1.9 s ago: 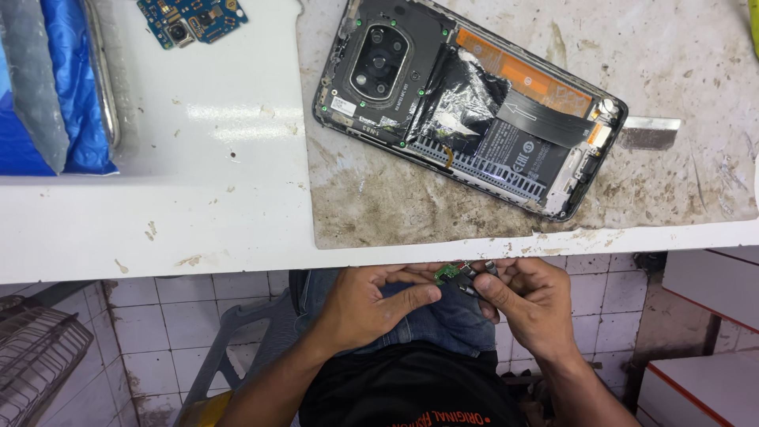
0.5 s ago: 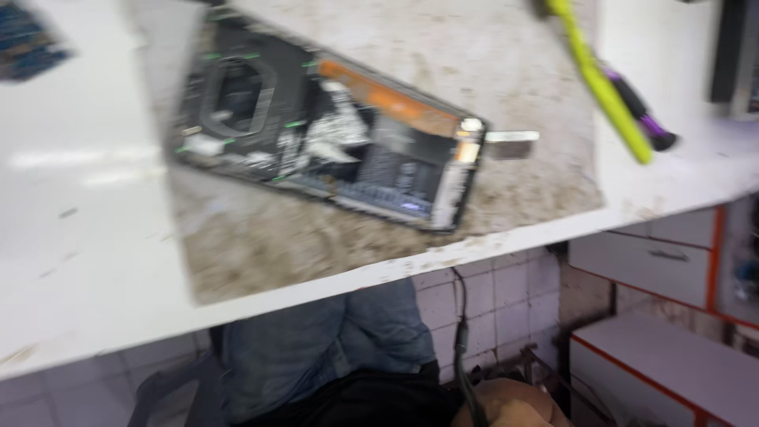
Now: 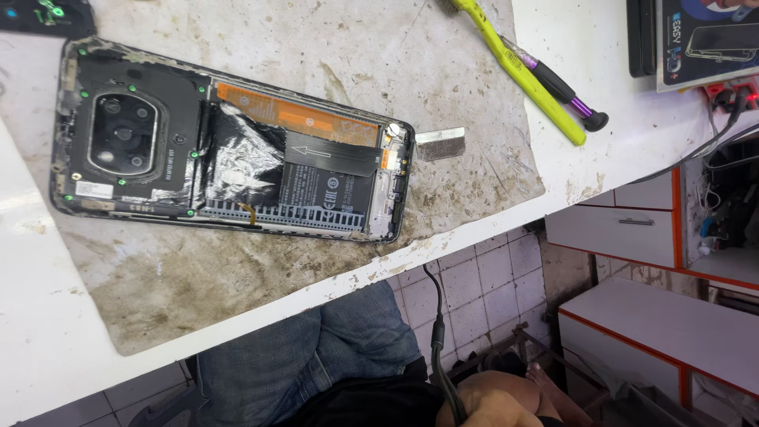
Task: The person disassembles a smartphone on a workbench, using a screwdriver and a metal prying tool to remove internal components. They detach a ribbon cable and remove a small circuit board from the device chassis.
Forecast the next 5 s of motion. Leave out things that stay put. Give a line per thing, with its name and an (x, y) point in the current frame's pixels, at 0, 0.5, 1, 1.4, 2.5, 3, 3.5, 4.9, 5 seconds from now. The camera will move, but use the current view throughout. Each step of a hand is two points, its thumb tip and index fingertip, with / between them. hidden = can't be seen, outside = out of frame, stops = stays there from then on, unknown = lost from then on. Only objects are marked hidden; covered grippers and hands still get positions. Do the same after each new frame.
small green circuit board: hidden (418, 421) (351, 413) (348, 376) hidden hidden hidden (377, 269) (377, 268)
black multi-plug charging cable: (438, 334) (393, 336) (407, 353) outside hidden hidden hidden (401, 402) (401, 398)
left hand: outside/(484, 414) (412, 403)/(404, 380) outside/(336, 408) (336, 405)/(351, 379) unknown
right hand: (439, 416)/(451, 412) (380, 378)/(396, 365) (385, 358)/(388, 320) (372, 370)/(423, 293) outside outside outside (432, 271)/(454, 268) (430, 268)/(450, 266)

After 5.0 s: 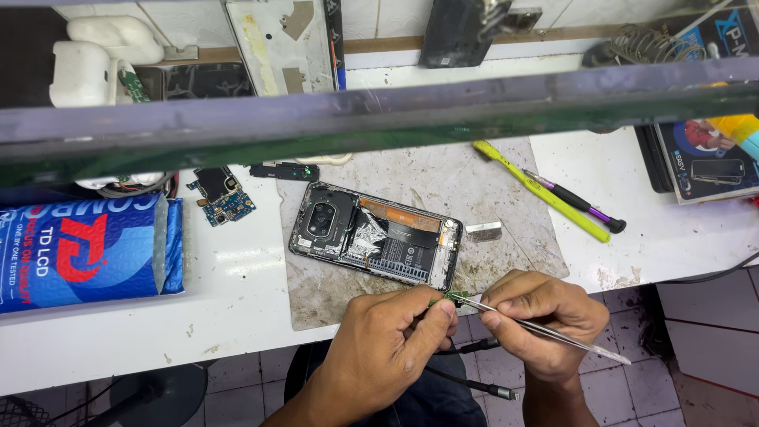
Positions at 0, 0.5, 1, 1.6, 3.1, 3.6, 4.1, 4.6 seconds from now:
right hand: (494, 311)/(508, 310) (494, 314)/(513, 310) (495, 315)/(519, 316) (499, 317)/(523, 320) (492, 317)/(509, 317) (495, 315)/(512, 316) (493, 317)/(515, 317) (498, 318)/(520, 321)

